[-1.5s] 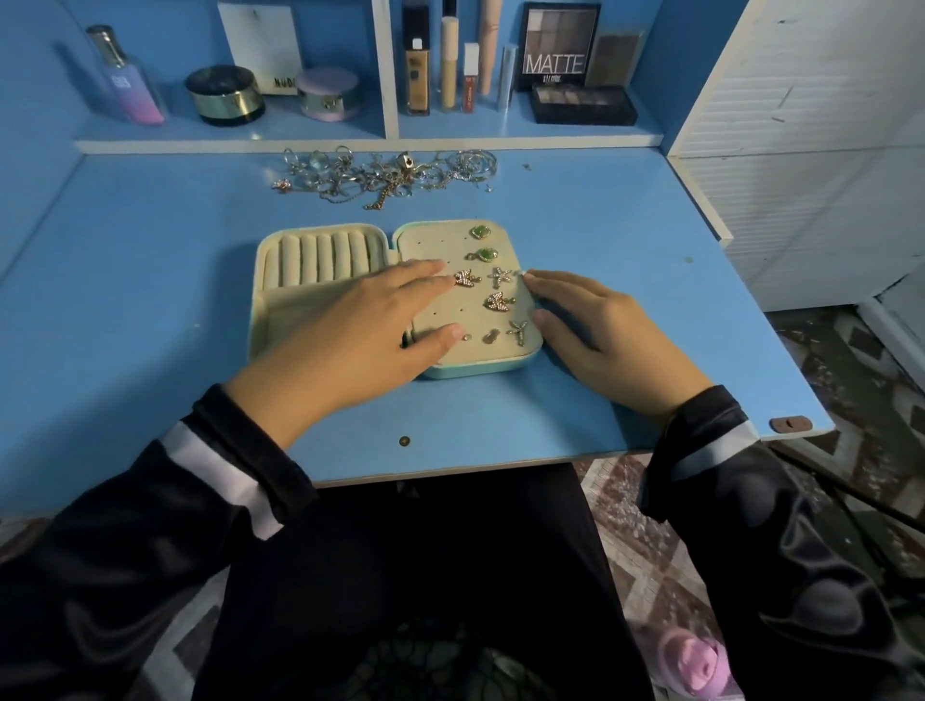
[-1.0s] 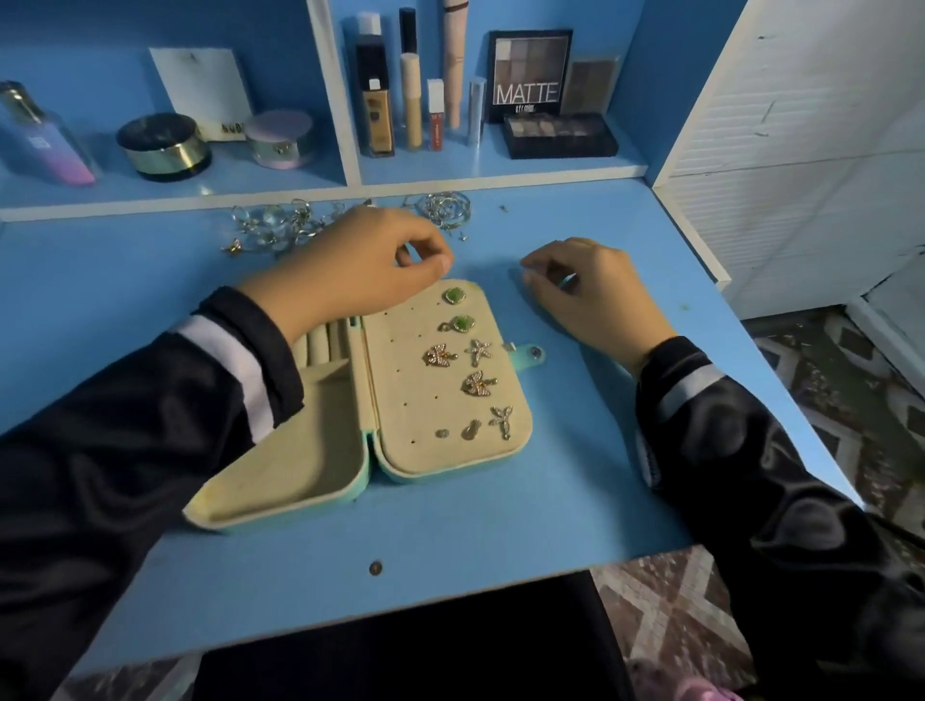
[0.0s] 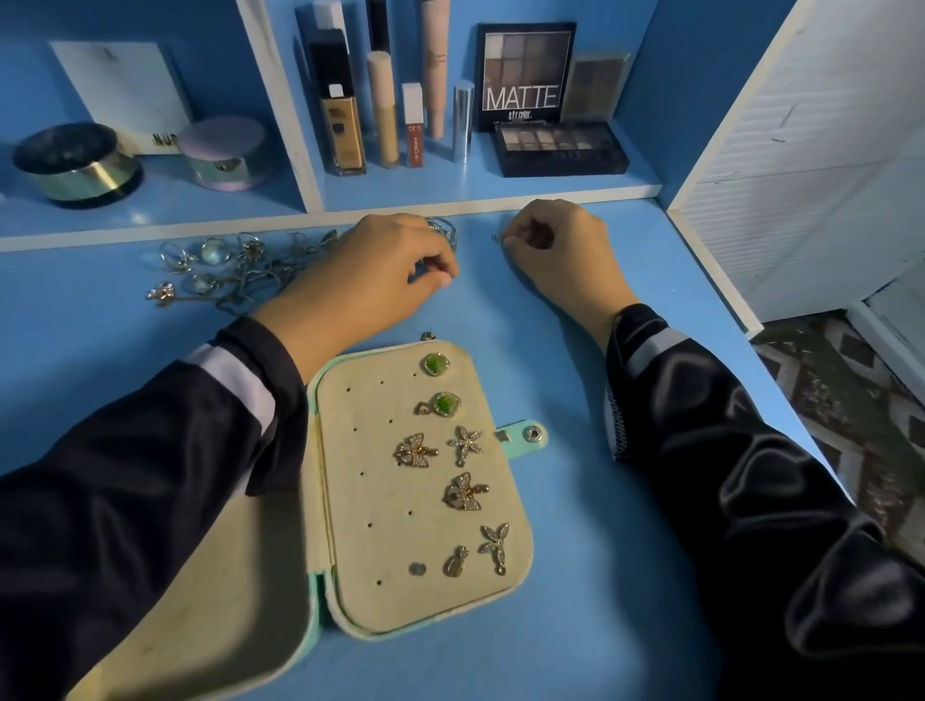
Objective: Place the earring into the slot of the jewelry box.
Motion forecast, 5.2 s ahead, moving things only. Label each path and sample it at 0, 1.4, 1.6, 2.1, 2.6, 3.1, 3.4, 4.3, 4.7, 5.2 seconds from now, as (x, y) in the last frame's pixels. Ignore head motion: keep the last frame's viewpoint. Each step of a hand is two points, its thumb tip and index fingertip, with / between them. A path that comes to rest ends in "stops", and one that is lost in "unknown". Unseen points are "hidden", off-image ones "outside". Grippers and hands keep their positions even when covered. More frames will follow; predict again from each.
beige earring holder panel: (422, 486) (422, 486) (422, 486) (415, 486) (414, 489) (414, 489) (412, 495) (401, 511) (377, 507) (345, 480)
left hand: (445, 270)/(452, 269) (388, 414)/(400, 414) (379, 464)/(394, 462) (380, 528)/(396, 527) (391, 509)/(407, 525) (398, 505)/(413, 502) (392, 501)/(401, 504) (445, 672)/(398, 514) (403, 634)/(362, 511) (370, 621)/(336, 517)
right hand: (516, 240)/(509, 243) (521, 382)/(503, 385) (518, 435)/(502, 439) (516, 474)/(500, 476) (514, 468)/(497, 472) (513, 469)/(499, 466) (513, 471)/(501, 472) (510, 460)/(501, 468) (482, 459)/(467, 458) (428, 474)/(422, 471)

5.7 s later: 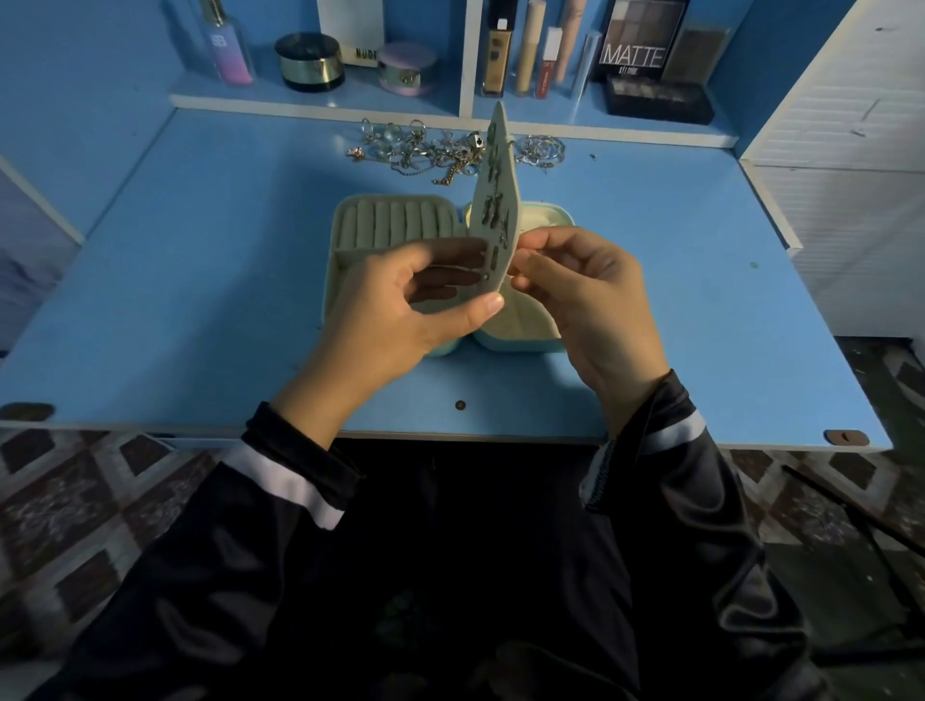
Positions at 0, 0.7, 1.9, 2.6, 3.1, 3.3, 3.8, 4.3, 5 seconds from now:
right hand: (518, 260)/(520, 251) (514, 261)/(504, 259) (507, 258)/(502, 256) (507, 256)/(501, 255) (503, 255)/(496, 254) stops

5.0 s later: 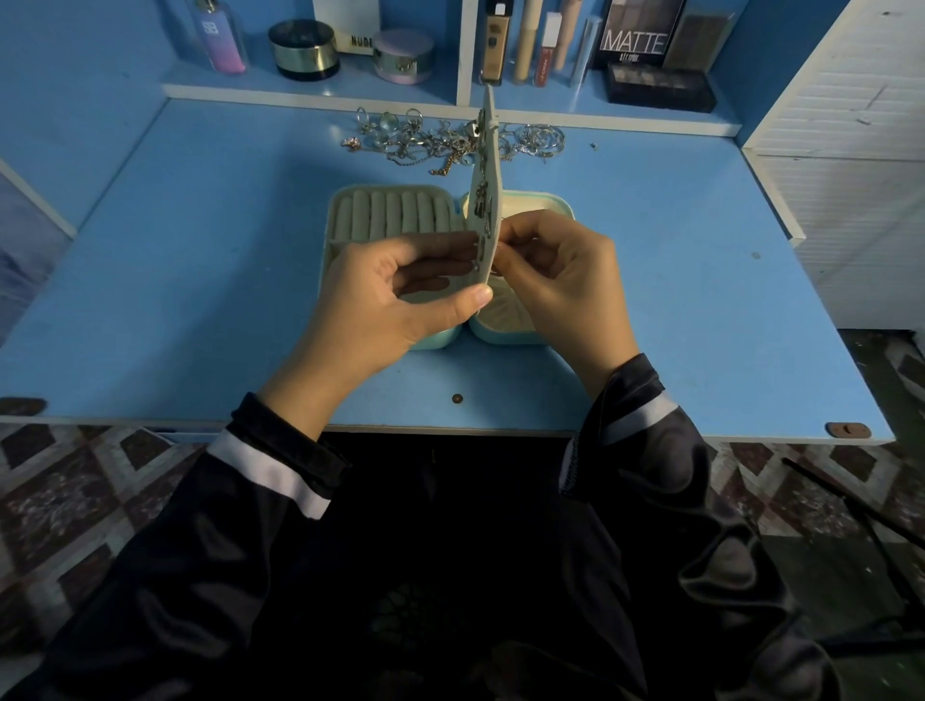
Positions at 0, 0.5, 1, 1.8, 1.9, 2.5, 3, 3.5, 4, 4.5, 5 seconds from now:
beige earring holder panel: (484, 195) (482, 194) (510, 200) (537, 241) (536, 248) (532, 262) stops
left hand: (481, 297)/(472, 243) (485, 295)/(473, 243) (512, 294)/(495, 238) (529, 284)/(521, 241) (532, 288)/(521, 241) (525, 269)/(526, 246) (529, 154)/(532, 154) (541, 155)/(548, 151) (542, 156)/(549, 154) (539, 148)/(542, 151) (538, 128)/(540, 128)
right hand: (494, 249)/(492, 247) (492, 252)/(492, 248) (565, 180)/(553, 162) (609, 244)/(590, 215) (611, 256)/(592, 226) (591, 273)/(580, 247) (607, 174)/(605, 173) (607, 147)/(603, 140) (604, 146)/(600, 148) (610, 148)/(607, 150) (614, 147)/(609, 144)

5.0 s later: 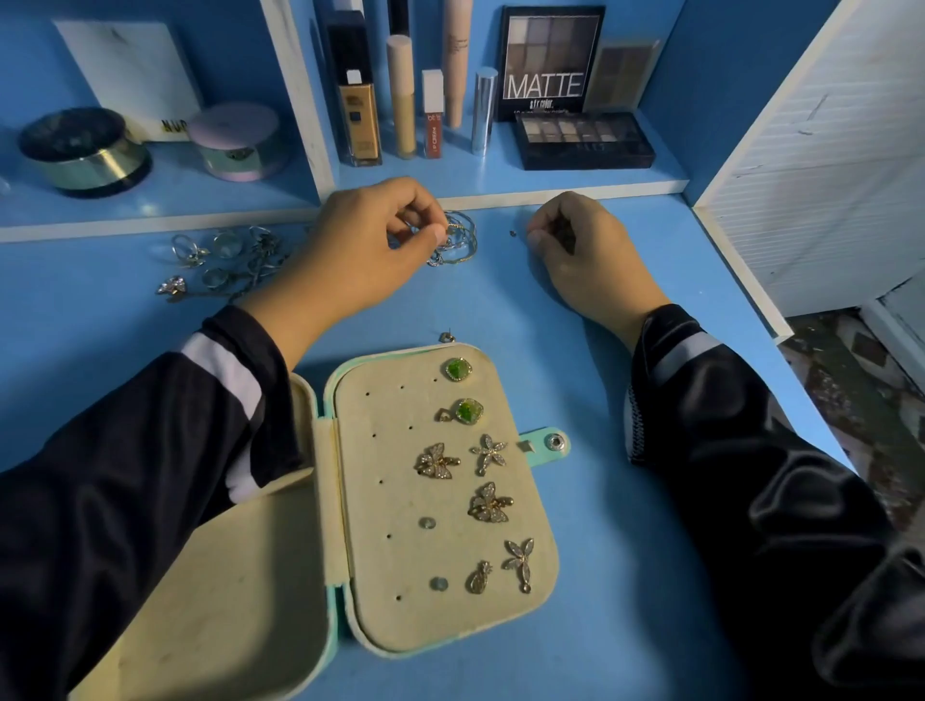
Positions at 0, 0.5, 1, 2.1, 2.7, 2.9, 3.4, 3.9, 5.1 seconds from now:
beige earring holder panel: (442, 497) (442, 497) (442, 497) (447, 491) (444, 494) (445, 493) (445, 498) (448, 495) (428, 530)
left hand: (436, 230)/(438, 230) (422, 244)/(450, 222) (401, 360)/(398, 353) (391, 416)/(401, 412) (391, 412)/(402, 422) (394, 409)/(404, 418) (392, 408)/(395, 405) (384, 414)/(393, 406) outside/(399, 403)
right hand: (539, 234)/(533, 233) (538, 242)/(535, 245) (511, 330)/(513, 334) (502, 362)/(501, 368) (497, 354)/(499, 360) (497, 358)/(500, 363) (496, 355)/(503, 362) (503, 356)/(504, 352) (487, 344)/(493, 348)

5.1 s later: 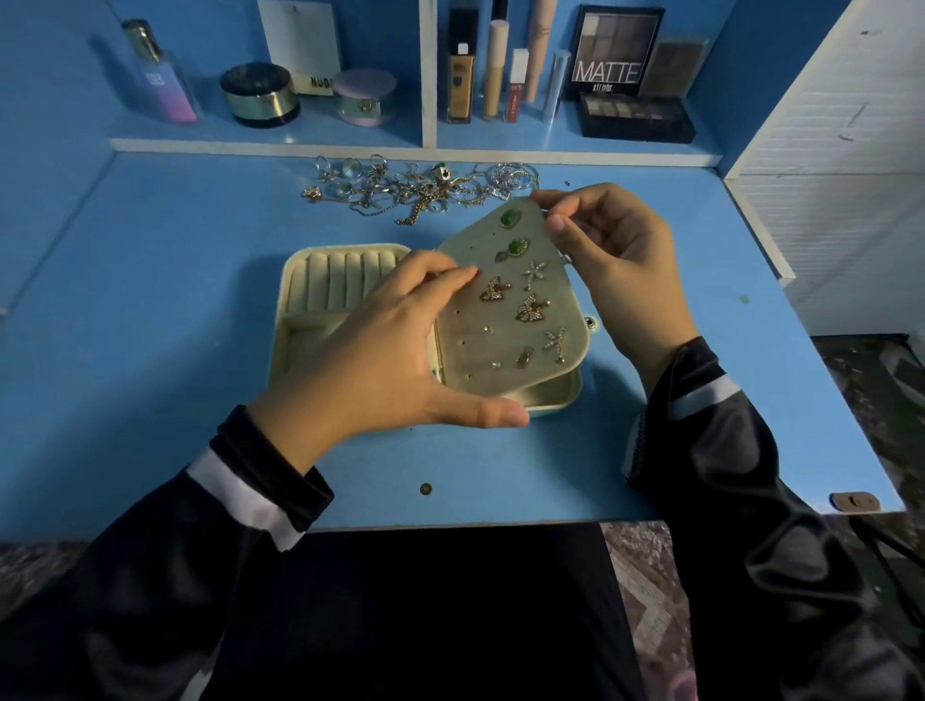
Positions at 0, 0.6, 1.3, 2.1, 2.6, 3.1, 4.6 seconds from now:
beige earring holder panel: (506, 301) (478, 279) (460, 276) (452, 268) stops
left hand: (523, 420)/(482, 259) (489, 388)/(466, 261) (462, 382)/(457, 264) (454, 381)/(450, 269) stops
right hand: (549, 222)/(553, 221) (535, 199)/(538, 201) (490, 269)/(485, 257) (470, 269)/(469, 260) (464, 273)/(464, 263) (463, 273)/(462, 262) (458, 259)/(454, 263)

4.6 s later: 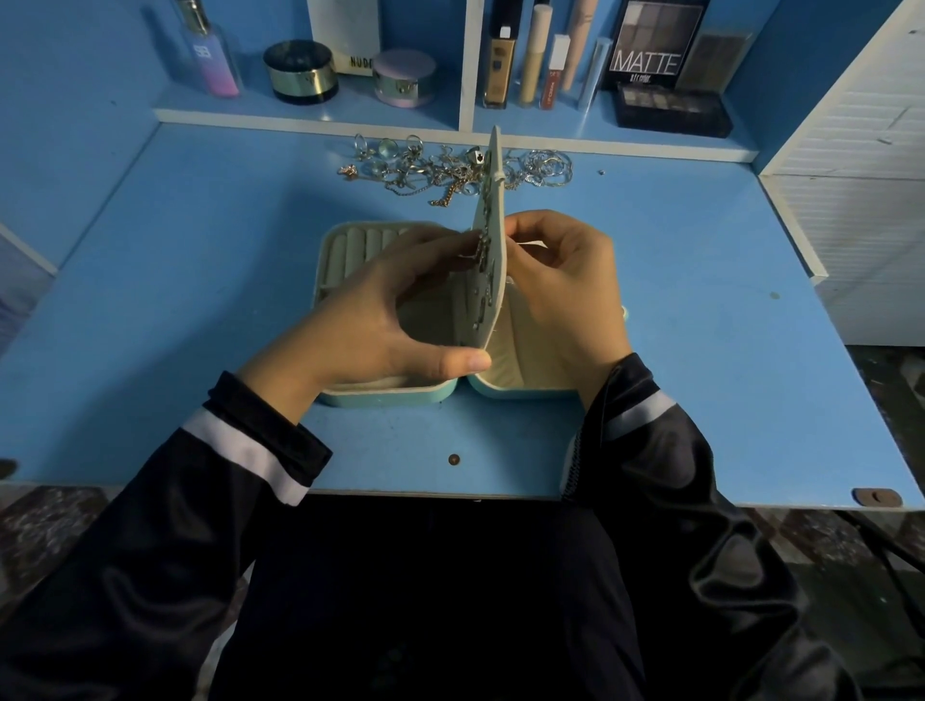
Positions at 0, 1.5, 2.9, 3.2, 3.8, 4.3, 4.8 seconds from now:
beige earring holder panel: (488, 243) (532, 273) (536, 310) stops
small silver stud earring: hidden hidden hidden (541, 229) (548, 233) (547, 213) (535, 197)
left hand: (489, 357)/(487, 247) (504, 277)/(499, 241) (518, 200)/(526, 201) (544, 213)/(554, 208) (547, 230)/(554, 228) (544, 212)/(548, 208) (531, 205)/(537, 190)
right hand: (494, 238)/(490, 242) (579, 212)/(566, 180) (618, 231)/(607, 227) (624, 194)/(619, 187) (614, 173)/(601, 169) (622, 190)/(609, 187) (625, 193)/(618, 190)

